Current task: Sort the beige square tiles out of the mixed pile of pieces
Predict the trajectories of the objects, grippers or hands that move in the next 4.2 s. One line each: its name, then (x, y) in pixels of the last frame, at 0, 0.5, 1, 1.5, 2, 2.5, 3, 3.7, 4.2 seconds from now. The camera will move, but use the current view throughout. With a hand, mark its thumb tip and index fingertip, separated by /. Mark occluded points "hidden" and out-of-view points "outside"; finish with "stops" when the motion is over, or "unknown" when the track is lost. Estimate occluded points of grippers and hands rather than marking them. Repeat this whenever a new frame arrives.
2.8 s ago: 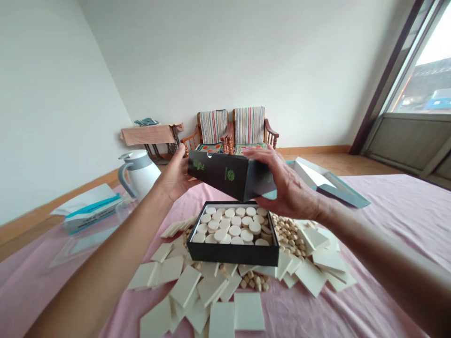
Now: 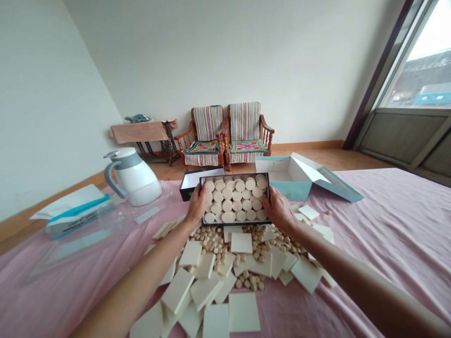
black box base with white interior: (235, 199) (235, 197) (235, 197) (235, 193) (236, 192) (244, 192) (238, 198) (220, 196) (225, 190)
left hand: (208, 186)/(209, 185) (209, 188)/(208, 181) (209, 196)/(205, 181) (210, 198)/(204, 182) (204, 201)/(205, 184) (217, 202)/(215, 191) (212, 217)/(209, 194) (194, 215)/(192, 187) (199, 210)/(193, 186)
right hand: (267, 199)/(262, 190) (267, 199)/(263, 193) (265, 197)/(267, 174) (268, 206)/(263, 199) (271, 208)/(268, 206) (280, 209)/(276, 206) (274, 215)/(268, 209) (263, 213)/(257, 198) (267, 213)/(264, 196)

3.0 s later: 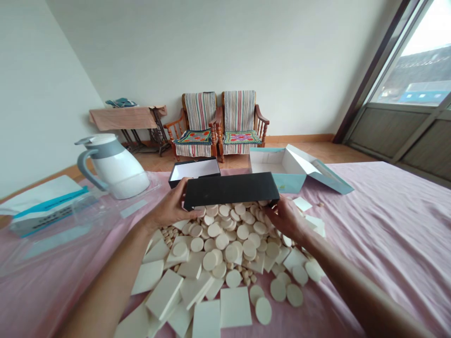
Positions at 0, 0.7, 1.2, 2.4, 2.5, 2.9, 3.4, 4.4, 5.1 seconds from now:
black box lid with green print: (194, 171) (194, 171) (194, 171) (194, 171) (194, 171) (194, 171) (194, 171) (176, 168) (176, 172)
black box base with white interior: (231, 191) (212, 189) (219, 182) (214, 180) (217, 183) (212, 185) (230, 175) (232, 162) (224, 169)
left hand: (203, 212)/(199, 186) (183, 210)/(181, 178) (188, 204)/(181, 178) (180, 176)/(183, 177) stops
right hand: (268, 208)/(262, 201) (257, 206)/(251, 191) (261, 206)/(259, 189) (256, 185)/(257, 171) (254, 184)/(255, 174) (295, 188)/(293, 189) (270, 173)/(267, 176) (247, 151)/(248, 149) (244, 163)/(244, 161)

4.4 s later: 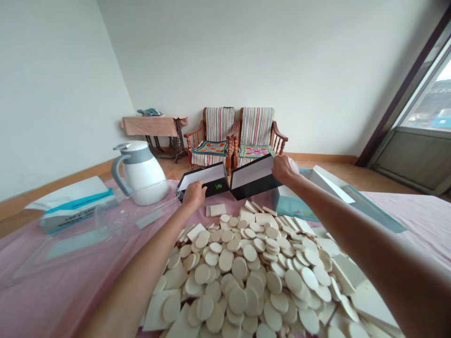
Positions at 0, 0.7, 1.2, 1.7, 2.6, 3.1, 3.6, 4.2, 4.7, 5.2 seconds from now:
black box base with white interior: (255, 177) (246, 184) (252, 187) stops
light blue box with hinged lid: (310, 195) (310, 195) (311, 192) (319, 194) (325, 195) (325, 195) (318, 192) (319, 188) (314, 190) (314, 190)
pile of beige tiles, discs and beads: (250, 273) (250, 273) (250, 273) (250, 273) (256, 281) (259, 285) (263, 282) stops
right hand: (276, 168)/(276, 166) (270, 180)/(269, 178) (278, 193)/(280, 190) (287, 190)/(290, 190) (345, 242)/(337, 231) (316, 241)/(307, 240) (385, 207)/(367, 205) (365, 182)/(376, 167) (368, 201)/(360, 194) (364, 227)/(359, 222)

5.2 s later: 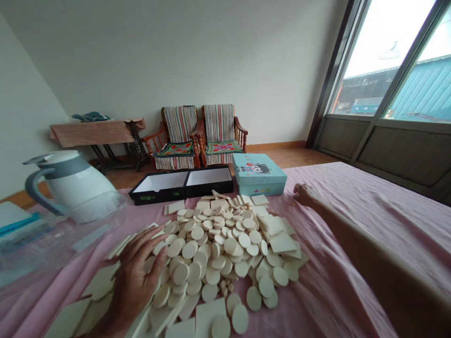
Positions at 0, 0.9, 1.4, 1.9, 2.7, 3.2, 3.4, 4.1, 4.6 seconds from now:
left hand: (165, 249)/(169, 236) (164, 252)/(169, 241) (164, 253)/(169, 241) (165, 254)/(169, 245) (166, 254)/(171, 246) (166, 255)/(171, 246) (167, 255)/(172, 247) (194, 307)/(196, 258) (187, 259)/(191, 234)
right hand: (296, 195)/(293, 192) (245, 200)/(244, 199) (258, 176)/(258, 166) unknown

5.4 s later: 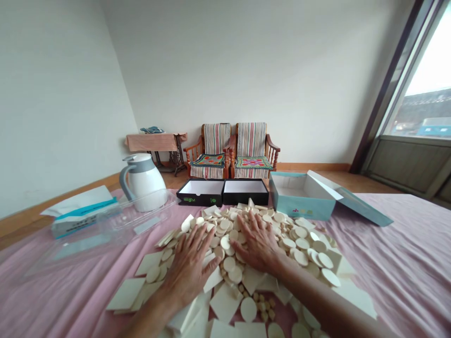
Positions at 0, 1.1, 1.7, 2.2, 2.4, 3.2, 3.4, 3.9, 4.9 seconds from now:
pile of beige tiles, discs and beads: (238, 260) (239, 260) (240, 266) (244, 269) (248, 268) (242, 269) (239, 270) (243, 270) (245, 266)
left hand: (217, 259)/(215, 230) (216, 260)/(216, 233) (216, 258)/(218, 231) (221, 264)/(221, 235) outside/(269, 298) (226, 263)/(226, 231) (191, 248)/(179, 214) (221, 239)/(217, 211) outside/(219, 277)
right hand: (230, 242)/(238, 216) (249, 218)/(251, 205) (226, 252)/(224, 229) (283, 232)/(275, 216) (322, 245)/(321, 223) (254, 242)/(249, 227) (257, 250)/(252, 234) (260, 259)/(255, 240) outside/(215, 303)

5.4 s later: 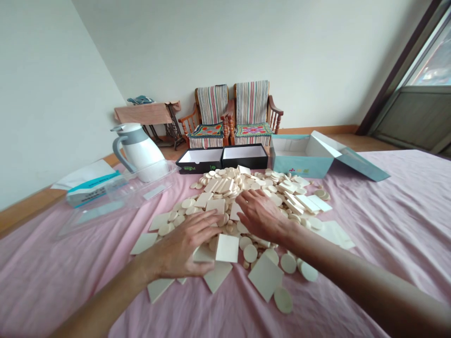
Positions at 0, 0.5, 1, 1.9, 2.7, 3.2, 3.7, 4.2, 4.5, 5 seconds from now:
pile of beige tiles, discs and beads: (241, 218) (240, 218) (240, 221) (239, 222) (240, 221) (236, 219) (235, 218) (240, 223) (236, 219) (237, 227)
left hand: (211, 261)/(224, 230) (233, 288)/(242, 244) (223, 212)/(229, 198) (216, 219)/(219, 199) (224, 205)/(235, 190) (292, 315)/(300, 292) (274, 250)/(278, 250) (221, 193)/(221, 179) (214, 176)/(205, 171) (218, 171)/(209, 177)
right hand: (240, 214)/(239, 210) (242, 242)/(233, 220) (274, 191)/(272, 178) (292, 201)/(297, 190) (299, 205)/(294, 189) (330, 251)/(316, 223) (325, 244)/(318, 231) (320, 217)/(316, 208) (266, 200)/(264, 187) (239, 188)/(228, 168)

